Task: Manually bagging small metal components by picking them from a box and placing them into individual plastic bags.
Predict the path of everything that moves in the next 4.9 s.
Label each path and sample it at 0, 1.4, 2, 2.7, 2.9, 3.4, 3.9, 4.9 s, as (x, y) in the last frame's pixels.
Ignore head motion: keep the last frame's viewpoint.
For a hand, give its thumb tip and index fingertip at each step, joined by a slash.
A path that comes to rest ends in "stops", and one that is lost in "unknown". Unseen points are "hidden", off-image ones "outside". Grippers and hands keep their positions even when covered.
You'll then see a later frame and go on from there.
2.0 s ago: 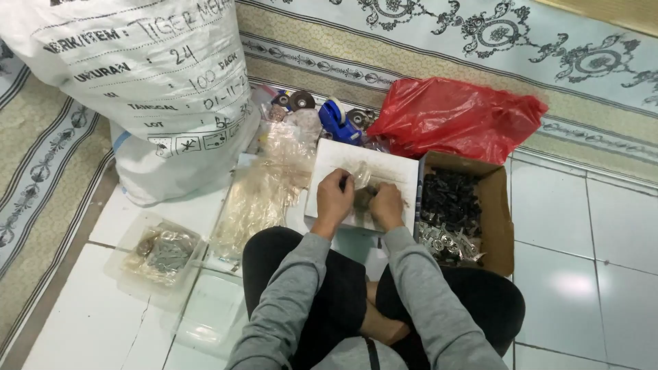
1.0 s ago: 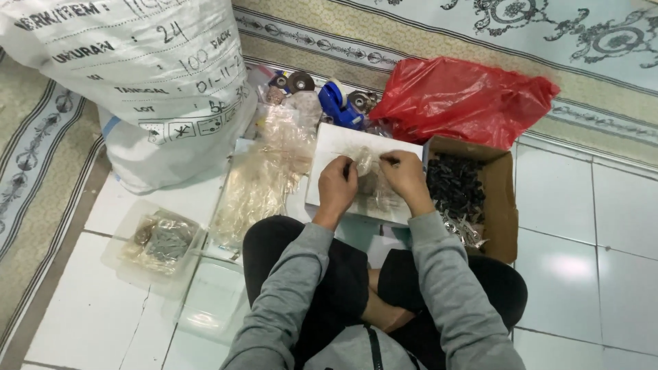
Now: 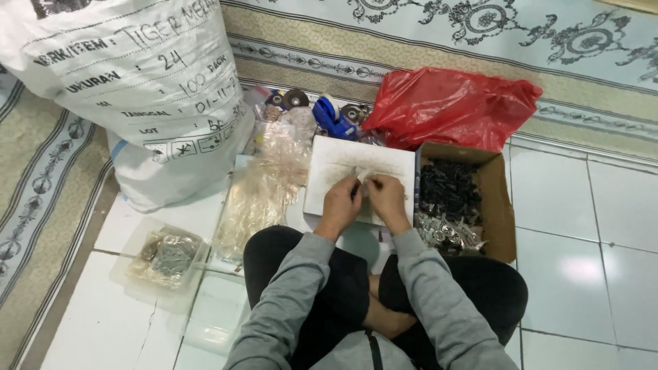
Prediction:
small clear plastic bag of metal parts: (362, 189) (365, 192) (379, 188) (381, 195) (382, 196) (384, 197) (379, 189) (380, 197)
left hand: (361, 188)/(362, 186) (362, 211)/(366, 208) (369, 205)/(374, 201) (375, 199)/(381, 180) (372, 198)/(382, 179) (369, 202)/(380, 179) (368, 215)/(370, 216) (375, 231)/(376, 229)
right hand: (369, 182)/(367, 178) (371, 197)/(364, 181) (379, 183)/(383, 175) (385, 222)/(384, 213) (385, 222)/(386, 219) (389, 228)/(393, 226) (384, 219)/(382, 214) (394, 231)/(391, 224)

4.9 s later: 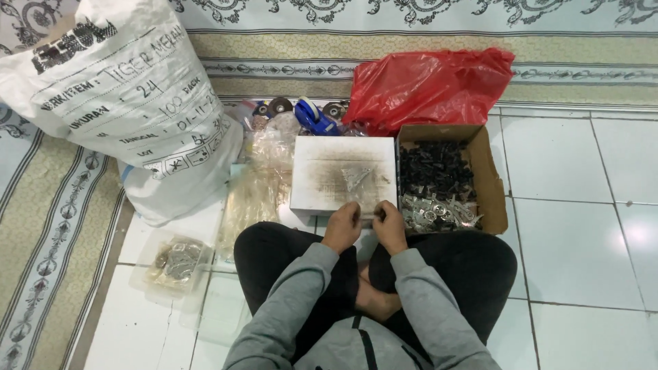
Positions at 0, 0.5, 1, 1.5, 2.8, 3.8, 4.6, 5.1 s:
left hand: (359, 219)/(358, 216) (351, 173)/(347, 169) (344, 179)/(345, 170) (360, 220)/(359, 216) (347, 228)/(345, 234) (350, 163)/(349, 147) (359, 179)/(344, 147) (349, 221)/(355, 203)

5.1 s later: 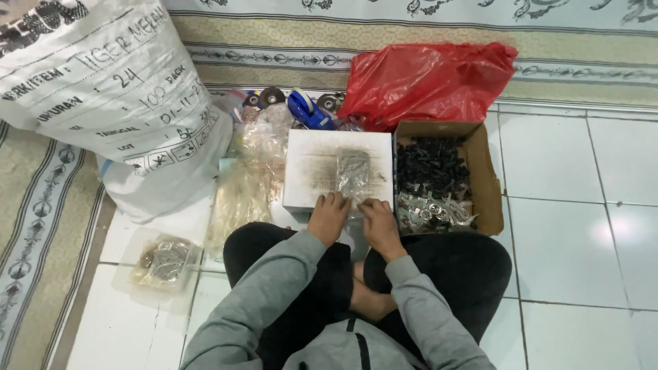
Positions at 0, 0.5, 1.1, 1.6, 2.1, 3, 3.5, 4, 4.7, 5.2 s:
small clear plastic bag of metal parts: (354, 175) (353, 176) (353, 174) (353, 169) (355, 167) (351, 166) (350, 169) (346, 174) (340, 174) (338, 173)
left hand: (343, 219)/(349, 201) (345, 214)/(350, 209) (342, 201)/(345, 196) (342, 182)/(343, 181) (343, 171)/(341, 174) (343, 176)/(335, 158) (352, 192)/(354, 170) (359, 198)/(358, 175) stops
right hand: (367, 215)/(357, 207) (364, 217)/(358, 212) (358, 207)/(361, 190) (365, 184)/(364, 177) (364, 175)/(370, 167) (359, 188)/(357, 170) (352, 196)/(350, 173) (360, 196)/(358, 168) (324, 114)/(325, 109) (321, 113)/(323, 115)

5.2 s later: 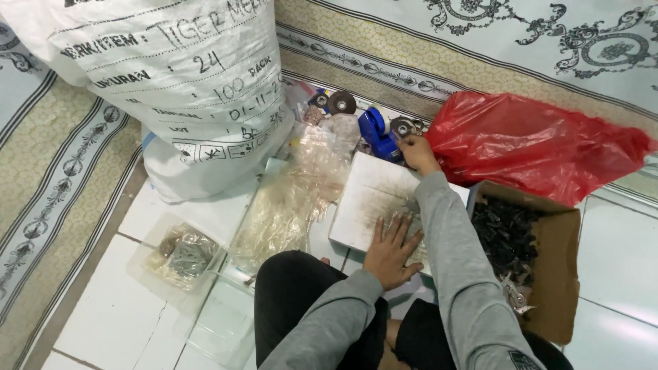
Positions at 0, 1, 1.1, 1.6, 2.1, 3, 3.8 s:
strip of clear adhesive tape: hidden (400, 151) (399, 152) (427, 172) (423, 216) (416, 222) hidden
left hand: (425, 265)/(424, 231) (425, 264)/(424, 231) (426, 264)/(423, 231) (426, 264)/(425, 229) (426, 267)/(425, 232) (425, 268)/(425, 234) (398, 208)/(404, 208)
right hand: (397, 143)/(397, 143) (399, 157)/(406, 149) (399, 158)/(405, 149) (432, 169)/(434, 162) (419, 220)/(429, 208) (417, 221)/(451, 221) (438, 232)/(449, 218)

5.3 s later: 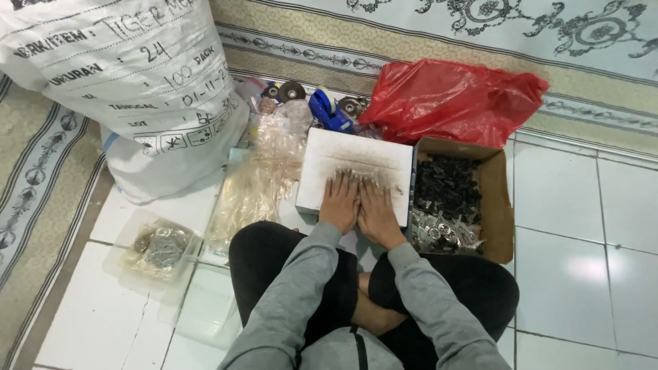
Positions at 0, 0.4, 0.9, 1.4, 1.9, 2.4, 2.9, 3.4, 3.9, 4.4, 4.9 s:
small clear plastic bag of metal parts: (360, 185) (360, 186) (356, 182) (354, 183) (231, 210) (168, 244) (153, 249) stops
handful of silver metal parts: hidden hidden hidden hidden hidden hidden hidden hidden hidden (455, 228) (469, 214)
left hand: (360, 199)/(359, 177) (361, 201)/(359, 177) (339, 178)/(336, 177) (325, 176)/(326, 174) (200, 228)/(188, 221) (142, 258)/(117, 250) (186, 231)/(168, 226) (400, 226)/(402, 210) (457, 230)/(467, 230) (450, 219)/(454, 218) (476, 214)/(465, 215)
right hand: (358, 210)/(358, 182) (360, 211)/(358, 183) (368, 181)/(374, 179) (370, 177)/(371, 176) (233, 202)/(235, 187) (197, 232)/(193, 213) (234, 277)/(231, 245) (436, 235)/(435, 219) (476, 238)/(479, 231) (466, 240)/(466, 230) (471, 222)/(475, 218)

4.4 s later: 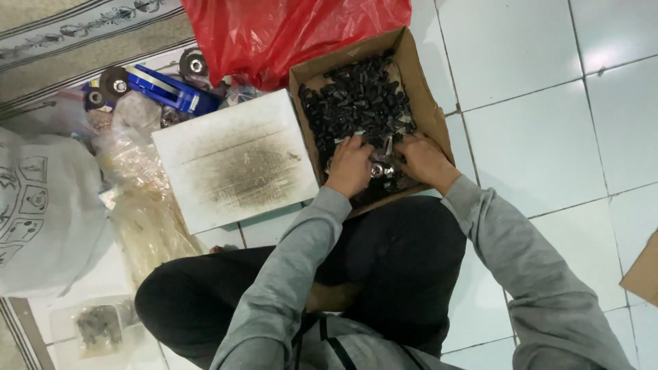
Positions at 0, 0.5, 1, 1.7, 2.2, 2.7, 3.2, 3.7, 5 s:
handful of silver metal parts: (376, 166) (381, 148) (357, 156) (350, 156) (378, 154) (377, 161) (375, 164) (380, 163) (382, 161)
left hand: (367, 159)/(372, 154) (390, 145)/(383, 144) (355, 154)/(363, 147) (351, 153)/(352, 144) (390, 153)/(388, 150) (384, 158)/(388, 158) (376, 157)/(384, 157) (379, 156)/(379, 152) (401, 161)/(389, 153)
right hand: (399, 167)/(397, 153) (385, 159)/(391, 149) (389, 164)/(401, 141) (397, 146)/(398, 138) (416, 160)/(425, 162) (412, 162)/(410, 157) (407, 165)/(405, 160) (415, 160)/(414, 156) (408, 150)/(412, 142)

